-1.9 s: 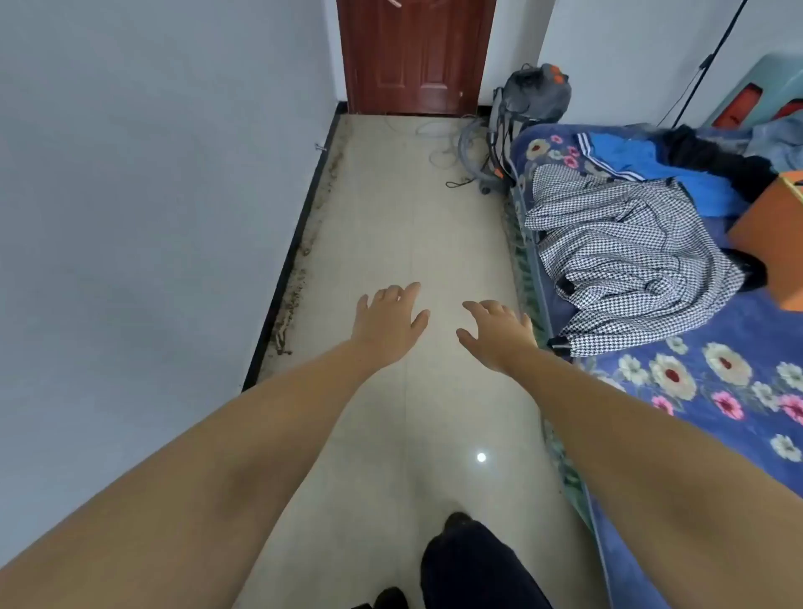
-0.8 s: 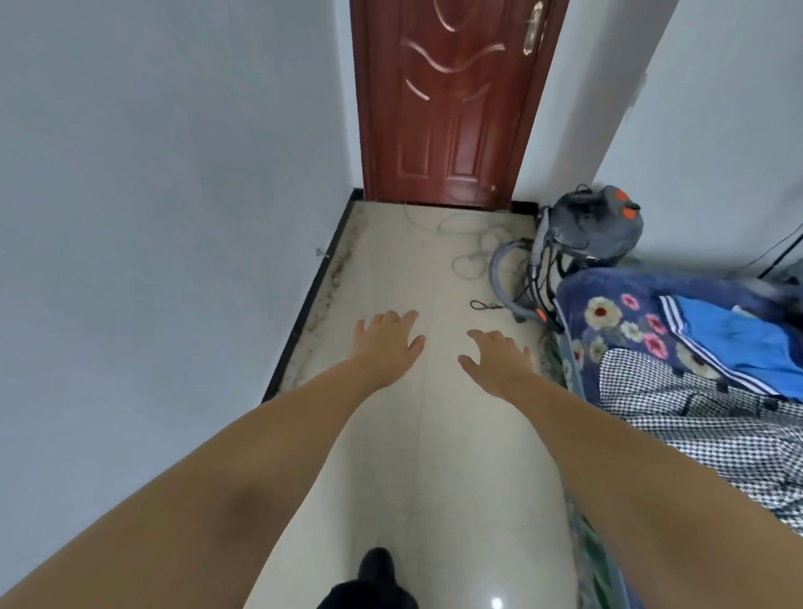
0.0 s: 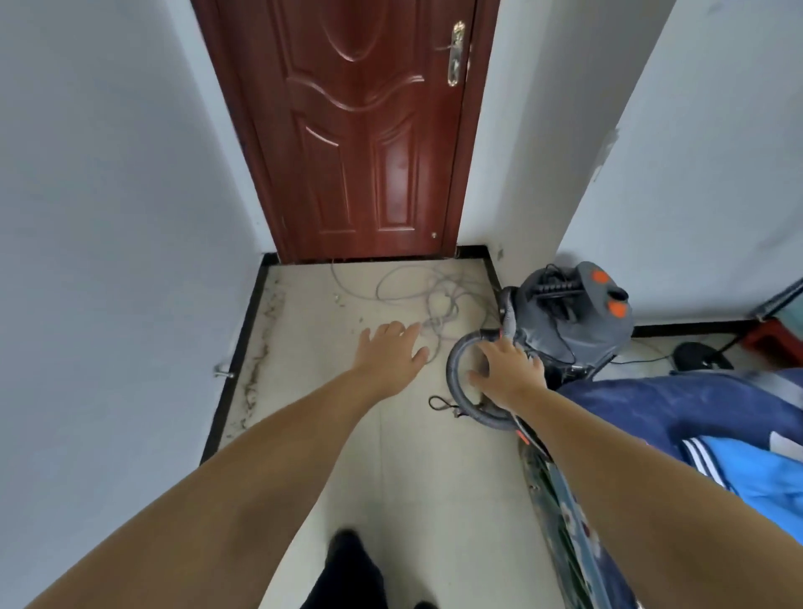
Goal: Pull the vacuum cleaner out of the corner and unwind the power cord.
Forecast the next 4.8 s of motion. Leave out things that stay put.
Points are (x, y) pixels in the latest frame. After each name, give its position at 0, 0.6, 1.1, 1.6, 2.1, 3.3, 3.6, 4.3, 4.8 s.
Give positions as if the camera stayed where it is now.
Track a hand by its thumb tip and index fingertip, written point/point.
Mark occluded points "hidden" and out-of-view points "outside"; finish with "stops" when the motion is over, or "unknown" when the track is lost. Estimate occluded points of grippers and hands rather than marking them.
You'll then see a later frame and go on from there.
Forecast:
grey canister vacuum cleaner: (571, 316) (571, 316) (571, 316) (571, 318) (557, 317) (472, 359) (451, 400) (422, 532) outside
left hand: (423, 345)/(417, 321) (494, 237)/(498, 228) (552, 252)/(555, 248) (550, 290)/(561, 276) (533, 291)/(544, 276) (437, 356)/(432, 332) (415, 402)/(405, 374) (377, 565)/(352, 523) outside
right hand: (468, 371)/(475, 347) (519, 267)/(537, 264) (574, 278)/(565, 287) (577, 298)/(573, 304) (563, 299)/(559, 309) (476, 354)/(475, 363) (456, 397)/(460, 403) (429, 543)/(437, 536) outside

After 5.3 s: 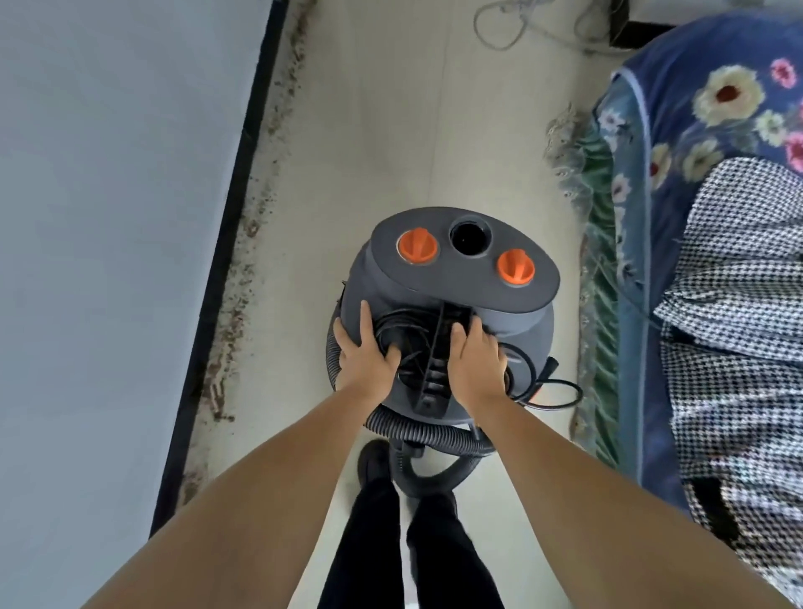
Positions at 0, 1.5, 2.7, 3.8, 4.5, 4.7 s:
grey canister vacuum cleaner: (447, 314) (456, 472) stops
black power cord with plug: (417, 345) (499, 595) outside hidden hidden hidden
left hand: (393, 343)/(361, 302) (474, 595)/(411, 510) outside unknown
right hand: (458, 325)/(463, 324) (500, 549)/(491, 548) outside unknown

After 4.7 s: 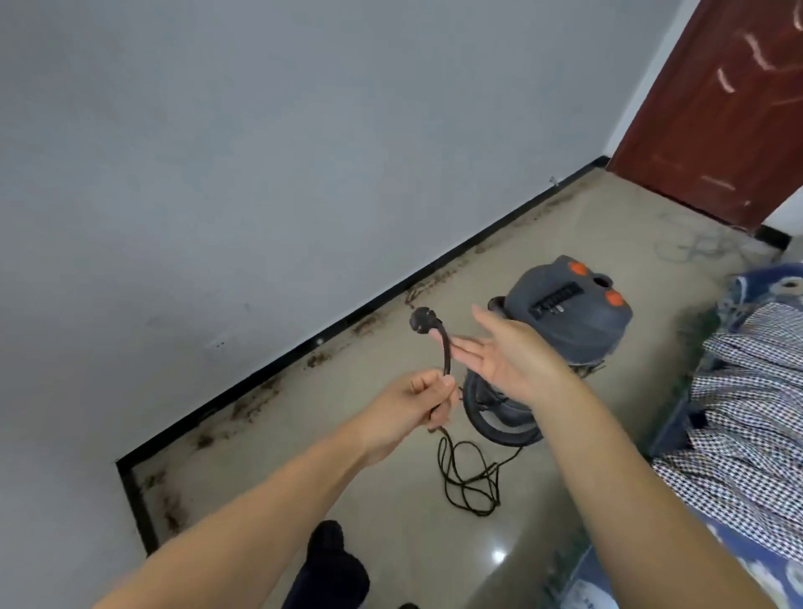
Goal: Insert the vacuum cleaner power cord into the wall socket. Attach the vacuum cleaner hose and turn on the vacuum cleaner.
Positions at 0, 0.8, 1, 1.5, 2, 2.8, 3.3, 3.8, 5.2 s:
black power cord with plug: (447, 427) (289, 398) (290, 407) (293, 410) (263, 395) (263, 388) (257, 386) (268, 390) (403, 349)
left hand: (453, 378)/(453, 405) (265, 387)/(274, 402) (273, 399)/(276, 407) (287, 422)/(290, 428) (206, 364)/(201, 346) (207, 365)/(194, 338) (206, 366)/(194, 338) (205, 369)/(193, 340) (316, 272)/(315, 275)
right hand: (470, 307)/(466, 309) (221, 290)/(213, 297) (231, 313)/(225, 319) (246, 366)/(243, 372) (226, 352)/(220, 360) (223, 347)/(222, 356) (220, 346)/(219, 355) (223, 346)/(224, 357) (353, 284)/(363, 278)

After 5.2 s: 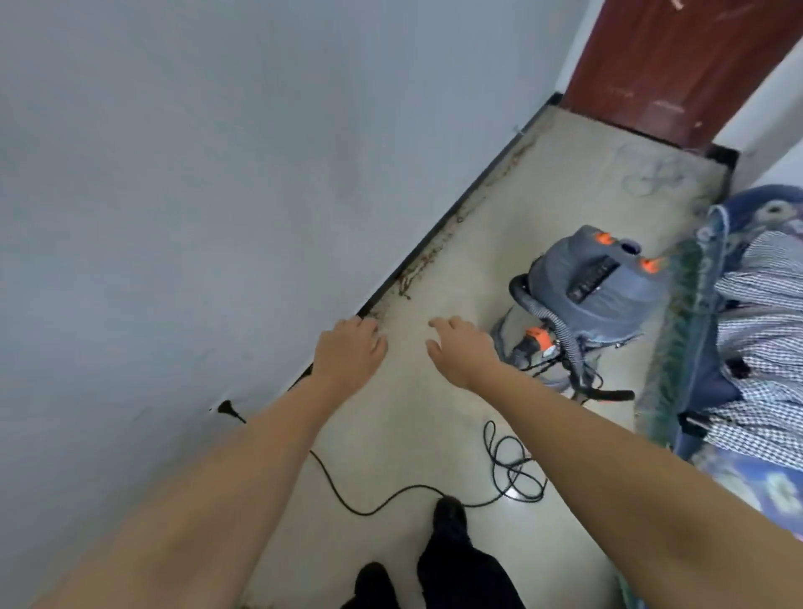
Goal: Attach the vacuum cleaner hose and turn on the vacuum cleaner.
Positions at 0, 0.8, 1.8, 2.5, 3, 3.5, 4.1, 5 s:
black power cord with plug: (408, 490) (408, 490) (408, 490) (408, 490) (408, 490) (408, 490) (514, 420) (425, 439)
ribbed vacuum hose with orange-tipped handle: (567, 345) (567, 345) (550, 326) (541, 319) (555, 316) (543, 306) (521, 304) (538, 290)
left hand: (380, 331)/(372, 330) (632, 340)/(616, 345) (570, 333)/(561, 341) (537, 280)/(537, 296) (561, 290)/(558, 299) (542, 275)/(537, 277) (529, 272)/(518, 276) (572, 295)/(555, 293)
right hand: (429, 336)/(431, 320) (700, 351)/(687, 346) (589, 283)/(569, 277) (566, 275)/(561, 280) (556, 272)/(556, 279) (579, 316)/(560, 317) (625, 383)/(614, 387) (513, 266)/(515, 276)

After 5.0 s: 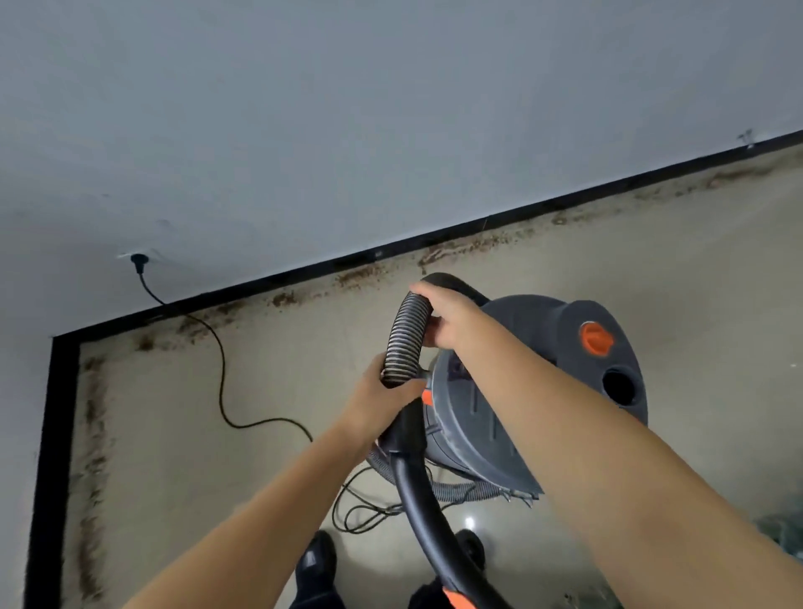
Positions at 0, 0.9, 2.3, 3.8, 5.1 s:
ribbed vacuum hose with orange-tipped handle: (404, 345) (696, 528) (487, 545) (561, 535) (571, 570)
left hand: (425, 385)/(412, 366) (668, 553)/(693, 541) (356, 407)/(362, 416) (446, 437)/(444, 448) (451, 456)/(443, 467)
right hand: (400, 290)/(406, 305) (747, 530)/(732, 540) outside/(514, 589) (594, 331)/(602, 331) (600, 421)/(607, 412)

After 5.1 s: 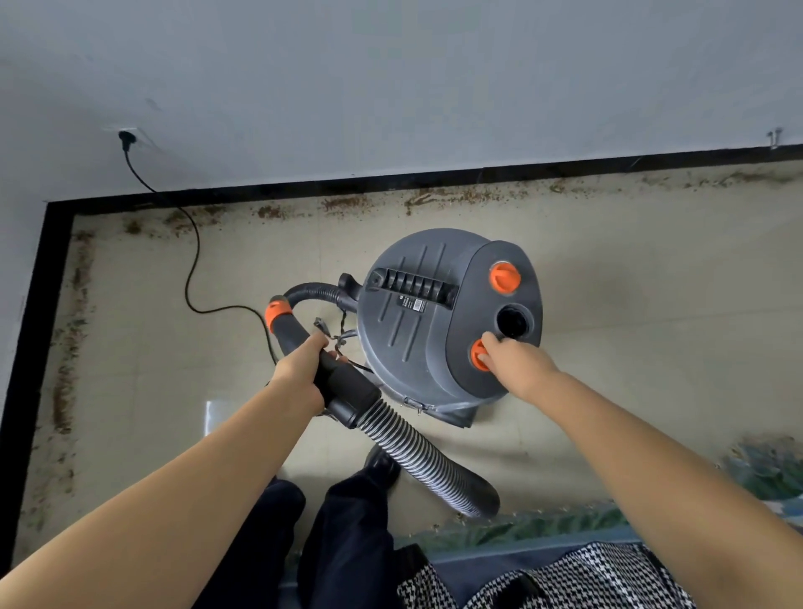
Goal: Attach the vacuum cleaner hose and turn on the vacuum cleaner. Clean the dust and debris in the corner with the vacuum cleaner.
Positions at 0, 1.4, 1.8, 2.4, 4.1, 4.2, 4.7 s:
ribbed vacuum hose with orange-tipped handle: (408, 447) outside outside outside hidden hidden hidden
left hand: (334, 341)/(326, 350) outside outside outside unknown
right hand: (482, 348)/(494, 343) outside outside outside unknown

